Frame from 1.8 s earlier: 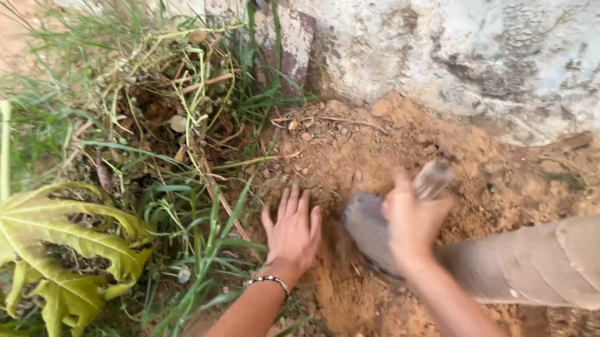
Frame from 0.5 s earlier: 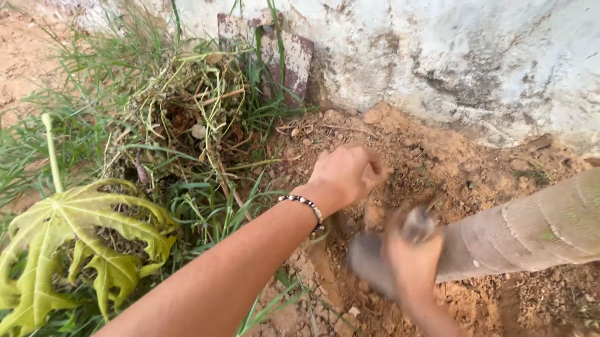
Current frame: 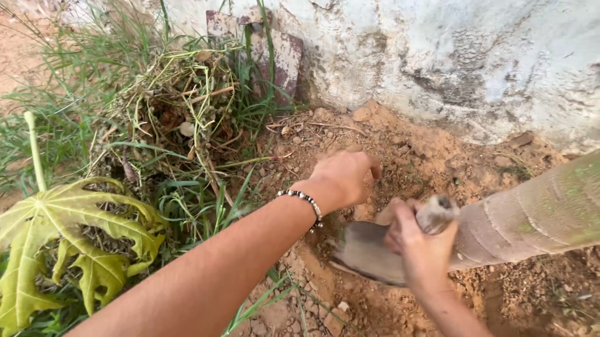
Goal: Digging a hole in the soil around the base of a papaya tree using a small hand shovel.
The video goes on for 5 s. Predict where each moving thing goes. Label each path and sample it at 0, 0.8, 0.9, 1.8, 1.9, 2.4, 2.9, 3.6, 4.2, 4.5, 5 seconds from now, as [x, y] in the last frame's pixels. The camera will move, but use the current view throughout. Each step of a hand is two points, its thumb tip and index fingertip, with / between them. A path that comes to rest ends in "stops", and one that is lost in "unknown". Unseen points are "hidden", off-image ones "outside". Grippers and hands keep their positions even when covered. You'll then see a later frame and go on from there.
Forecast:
small hand shovel with wooden handle: [394, 242] [417, 274] [417, 278] [515, 318] [531, 310] [528, 324] [534, 285] [541, 273] [581, 244] [544, 263] [565, 230]
left hand: [359, 193]/[375, 180] [374, 240]/[369, 223] [375, 242]/[368, 226] [426, 291]/[416, 276] [433, 289]/[420, 273] [444, 291]/[439, 278] [458, 300]/[451, 293] [474, 309]/[472, 282] [485, 313]/[479, 276] [486, 300]/[468, 280] [536, 290]/[500, 264]
right hand: [392, 208]/[395, 221] [423, 259]/[423, 262] [419, 257]/[426, 277] [517, 280]/[525, 303] [532, 268]/[540, 292] [541, 304]/[539, 314] [543, 280]/[545, 286] [551, 249]/[549, 261] [573, 214]/[584, 204] [561, 251]/[567, 267] [553, 223]/[589, 208]

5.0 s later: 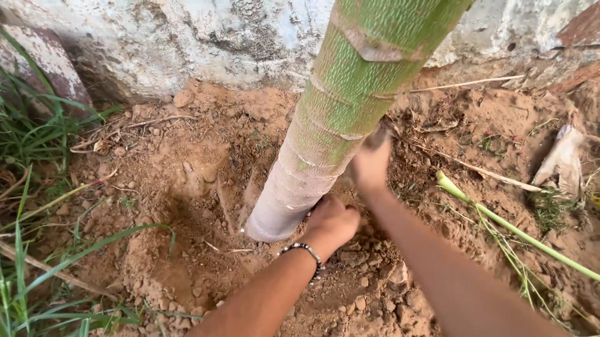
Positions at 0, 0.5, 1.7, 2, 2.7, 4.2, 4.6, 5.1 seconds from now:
small hand shovel with wooden handle: [367, 150] [370, 192] [387, 172] [385, 168] [382, 167] [383, 172] [383, 162] [377, 213]
green papaya leaf stalk with yellow leaf: [520, 234] [520, 234] [520, 234] [520, 234] [571, 216] hidden outside outside
dry pale plant stalk: [495, 177] [495, 177] [495, 177] [495, 177] [584, 192] outside stops
left hand: [353, 213]/[331, 200] [344, 175]/[332, 189] [403, 171]/[385, 170] [399, 170]/[384, 169] [395, 172]/[382, 172] [398, 179]/[383, 172] [395, 166]/[377, 175] [323, 281]/[315, 258]
right hand: [358, 147]/[377, 124] [366, 183]/[373, 197] [464, 203]/[469, 154] [479, 214]/[476, 166] [495, 185]/[487, 171] [512, 177]/[497, 151] [379, 179]/[372, 141] [392, 182]/[387, 188]

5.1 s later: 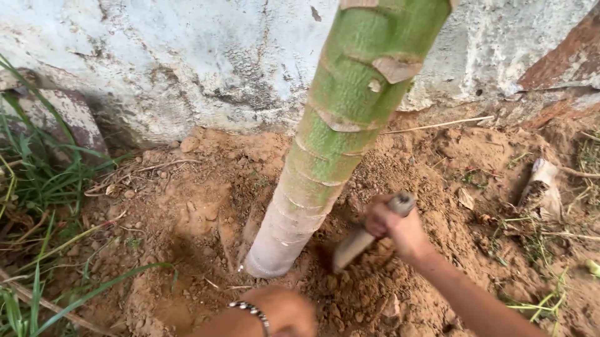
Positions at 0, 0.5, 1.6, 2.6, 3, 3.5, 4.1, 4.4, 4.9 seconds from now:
small hand shovel with wooden handle: [361, 238] [323, 260] [355, 255] [270, 329] [297, 274] [317, 298] [335, 262] [299, 288] [251, 294]
left hand: [313, 300]/[307, 280] [283, 296]/[285, 287] [355, 277]/[346, 277] [253, 336]/[270, 318] [291, 289]/[301, 280] [307, 311]/[302, 310] [346, 254]/[339, 269] [295, 272]/[301, 268] [232, 285]/[254, 279]
right hand: [373, 210]/[369, 216] [333, 232]/[340, 245] [353, 239]/[366, 258] [241, 316]/[255, 333] [275, 271]/[277, 280] [293, 295]/[298, 312] [307, 281]/[313, 285] [266, 289]/[272, 298] [202, 292]/[206, 303]

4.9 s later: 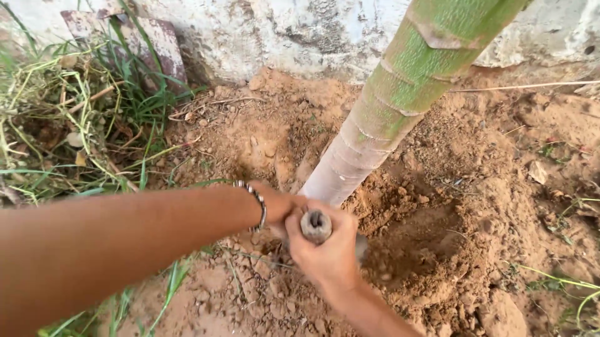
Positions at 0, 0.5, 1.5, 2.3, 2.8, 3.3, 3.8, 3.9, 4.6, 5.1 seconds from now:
small hand shovel with wooden handle: [321, 234] [307, 207] [261, 183] [271, 215] [266, 255] [258, 191] [289, 245] [317, 247] [370, 252] [349, 260]
left hand: [298, 228]/[317, 227] [287, 211]/[312, 201] [276, 172]/[271, 174] [264, 215]/[265, 211] [270, 245]/[263, 244] [248, 197]/[258, 191] [264, 245]/[279, 241] [294, 245]/[303, 238] [337, 255]/[352, 243] [326, 278]/[329, 267]
right hand: [292, 216]/[295, 226] [286, 192]/[290, 202] [231, 171]/[241, 183] [238, 198]/[246, 213] [231, 231]/[233, 232] [235, 175]/[237, 184] [293, 223]/[292, 233] [322, 213]/[321, 225] [381, 216]/[384, 243] [357, 246]/[364, 262]

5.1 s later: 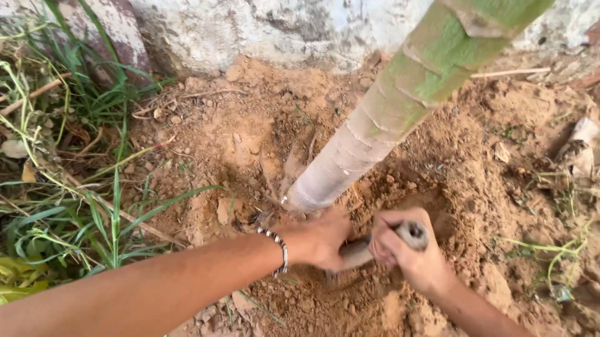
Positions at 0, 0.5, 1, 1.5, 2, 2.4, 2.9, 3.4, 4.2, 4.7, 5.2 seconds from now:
small hand shovel with wooden handle: [367, 250] [418, 200] [474, 229] [410, 251] [294, 190] [245, 148] [262, 135] [250, 129] [245, 119] [238, 113] [233, 107]
left hand: [343, 271]/[342, 259] [386, 232]/[380, 217] [434, 267]/[429, 256] [365, 259]/[374, 254] [296, 201]/[305, 197] [238, 147]/[241, 144] [248, 140]/[251, 130] [238, 138]/[240, 125] [229, 126]/[230, 117] [223, 120]/[224, 111] [218, 117]/[219, 106]
right hand: [379, 235]/[387, 250] [430, 167]/[425, 180] [503, 201]/[510, 225] [414, 240]/[411, 251] [266, 153]/[273, 180] [361, 227]/[358, 230] [301, 242]/[309, 224] [251, 205]/[274, 201] [348, 231]/[343, 236] [271, 230]/[275, 214] [251, 187]/[256, 187]

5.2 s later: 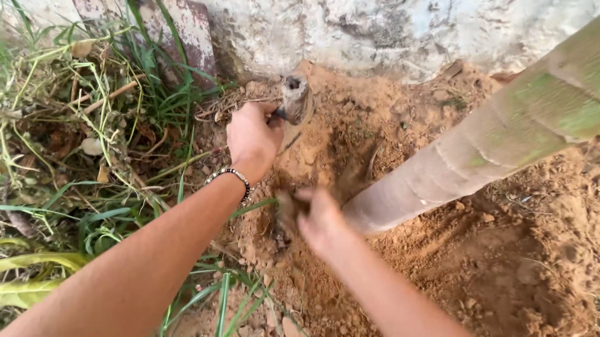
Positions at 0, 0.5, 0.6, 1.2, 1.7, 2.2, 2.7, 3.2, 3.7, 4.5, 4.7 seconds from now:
small hand shovel with wooden handle: [292, 114] [283, 118] [283, 120] [282, 120] [278, 114] [270, 112] [264, 108] [264, 105] [265, 129] [387, 206] [402, 210]
left hand: [277, 124]/[278, 112] [270, 127]/[269, 117] [270, 127]/[268, 117] [266, 127]/[265, 117] [261, 122]/[260, 111] [255, 123]/[253, 111] [249, 116]/[250, 107] [249, 115]/[249, 105] [245, 132]/[248, 118] [371, 200]/[379, 199] [383, 200]/[396, 200]
right hand: [301, 199]/[303, 198] [282, 201]/[307, 173] [279, 218]/[292, 191] [353, 287]/[342, 273] [292, 217]/[294, 216] [285, 215]/[307, 204] [283, 206]/[299, 187] [275, 229]/[287, 210] [322, 266]/[314, 239] [412, 286]/[408, 282] [452, 240]/[447, 220]

